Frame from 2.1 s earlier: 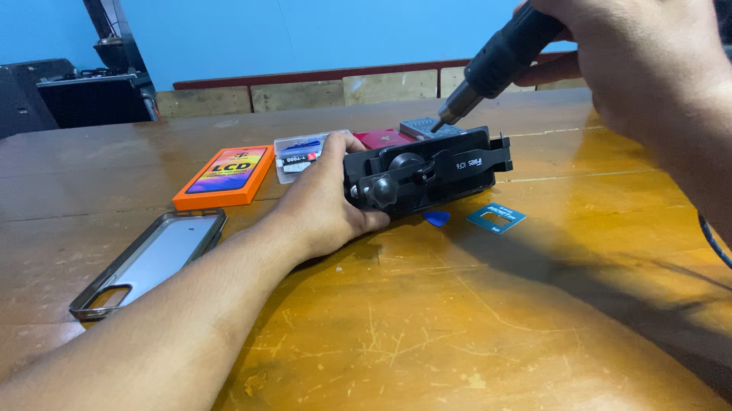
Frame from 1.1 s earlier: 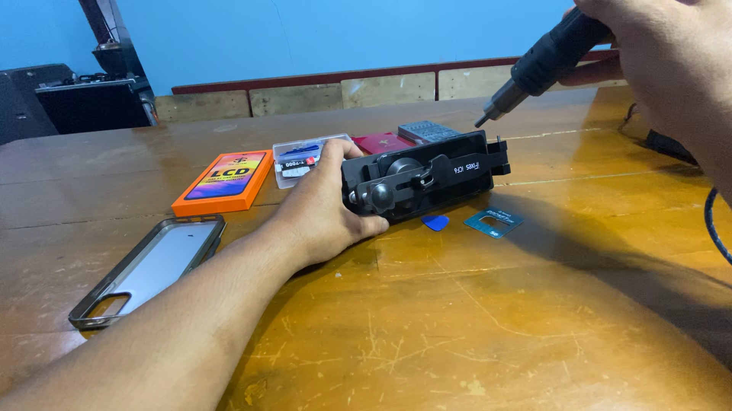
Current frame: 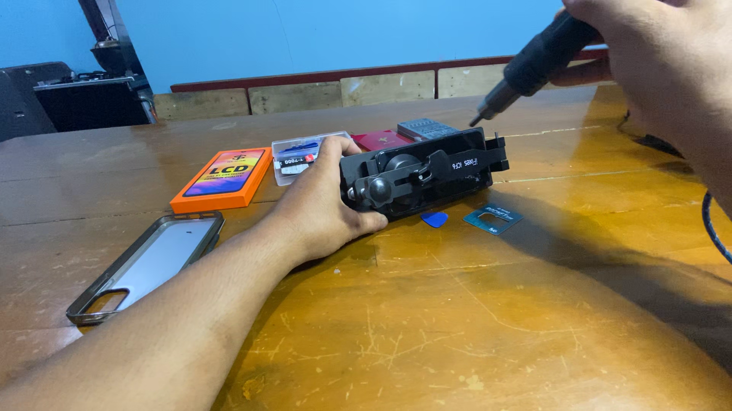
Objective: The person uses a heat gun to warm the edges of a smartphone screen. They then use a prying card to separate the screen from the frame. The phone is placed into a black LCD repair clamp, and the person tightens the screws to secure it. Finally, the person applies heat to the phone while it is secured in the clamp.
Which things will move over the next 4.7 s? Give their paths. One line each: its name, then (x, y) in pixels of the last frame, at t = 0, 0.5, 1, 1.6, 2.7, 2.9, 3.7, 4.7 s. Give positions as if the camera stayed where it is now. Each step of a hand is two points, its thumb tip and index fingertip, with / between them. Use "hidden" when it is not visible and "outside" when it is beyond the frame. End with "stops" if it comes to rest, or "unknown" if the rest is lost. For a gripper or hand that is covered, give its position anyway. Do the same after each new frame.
black heat gun: (551, 49) (470, 59) (485, 54) (486, 52) (517, 51) (537, 46) (582, 29) (600, 44)
black repair clamp with smartphone: (421, 174) (424, 175) (423, 174) (422, 176) (423, 175) (422, 175) (413, 178) (409, 184)
left hand: (384, 223)/(357, 159) (385, 227)/(359, 159) (386, 226)/(358, 157) (385, 228)/(359, 159) (386, 224)/(358, 158) (386, 225)/(357, 159) (388, 216)/(352, 180) (398, 216)/(365, 197)
right hand: (568, 12)/(575, 4) outside outside (507, 22)/(488, 9) (528, 6)/outside outside outside/(620, 3) outside/(622, 23)

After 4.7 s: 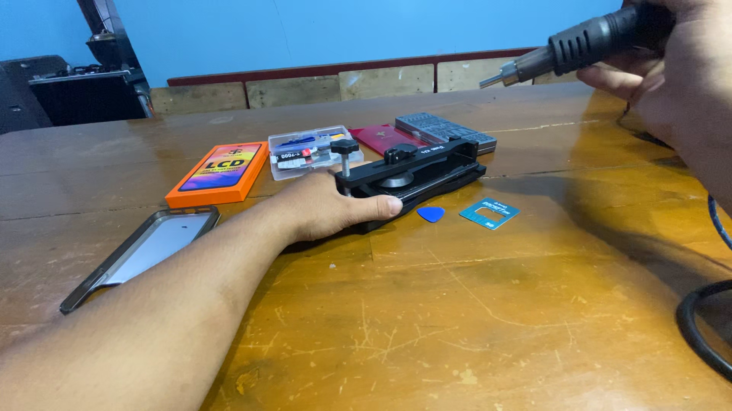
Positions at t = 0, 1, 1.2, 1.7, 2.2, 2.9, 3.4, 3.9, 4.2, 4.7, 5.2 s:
black heat gun: (604, 37) (567, 75) (552, 81) (522, 85) (571, 75) (575, 82) (540, 85) (528, 89) (530, 87) (555, 68) (504, 41)
black repair clamp with smartphone: (409, 179) (409, 181) (409, 181) (410, 182) (411, 180) (412, 180) (411, 180) (411, 182) (412, 181) (411, 181) (433, 171)
left hand: (398, 211)/(365, 192) (397, 211)/(372, 202) (396, 211)/(373, 206) (398, 211)/(376, 203) (398, 211)/(374, 201) (400, 210)/(374, 202) (398, 210)/(378, 201) (395, 212)/(370, 202) (396, 224)/(367, 199) (394, 230)/(368, 192) (392, 230)/(381, 144)
right hand: outside/(626, 15) (581, 29)/(599, 19) (566, 35)/(585, 26) (534, 36)/(546, 27) (583, 30)/(611, 20) (584, 42)/(614, 23) (552, 40)/(575, 26) (536, 42)/(559, 27) (542, 42)/(562, 26) (577, 23)/(584, 18) outside

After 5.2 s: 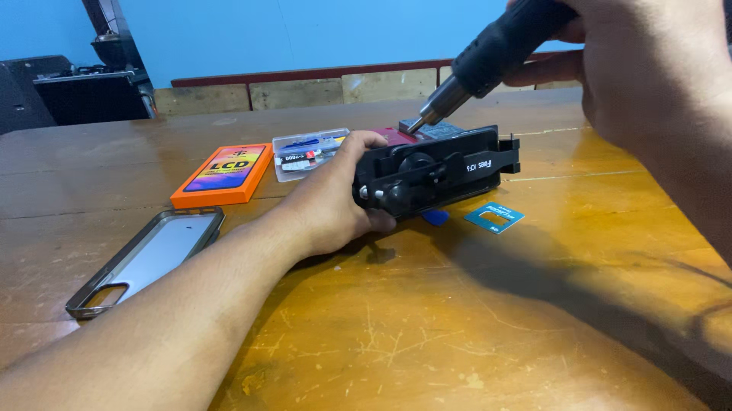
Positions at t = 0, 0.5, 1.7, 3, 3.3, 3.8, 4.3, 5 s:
black heat gun: (507, 43) (512, 52) (551, 46) (505, 55) (559, 47) (516, 51) (472, 56) (499, 47)
right hand: outside (536, 26)/(523, 6) (584, 47)/(565, 12) (530, 8)/outside (584, 36)/(572, 7) (543, 1)/outside (488, 29)/(480, 10) outside

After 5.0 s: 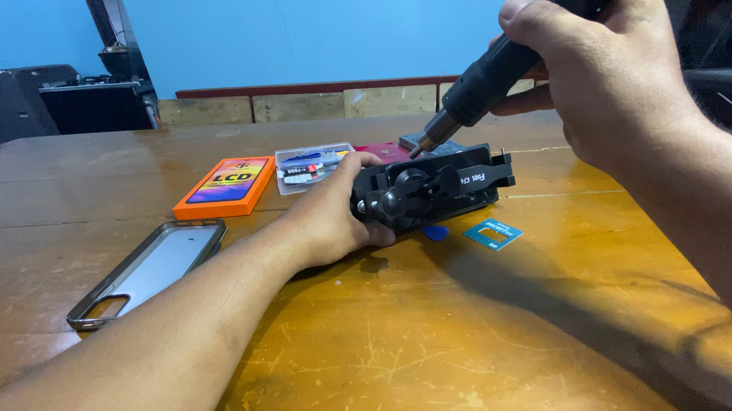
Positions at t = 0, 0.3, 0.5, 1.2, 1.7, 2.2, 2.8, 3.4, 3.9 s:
black heat gun: (499, 69) (520, 67) (551, 63) (533, 79) (508, 75) (528, 62) (558, 54) (540, 68) (540, 77)
left hand: (391, 244)/(378, 164) (388, 238)/(375, 160) (387, 237)/(372, 162) (388, 234)/(373, 174) (390, 236)/(369, 173) (387, 233)/(355, 149) (389, 244)/(333, 137) (388, 238)/(339, 141) (392, 226)/(373, 211)
right hand: (513, 13)/(521, 4) (539, 14)/(547, 5) (578, 11)/(588, 8) (546, 41)/(543, 56) (519, 31)/(534, 25) (540, 19)/outside (568, 7)/outside (551, 24)/(565, 23) (550, 37)/(556, 43)

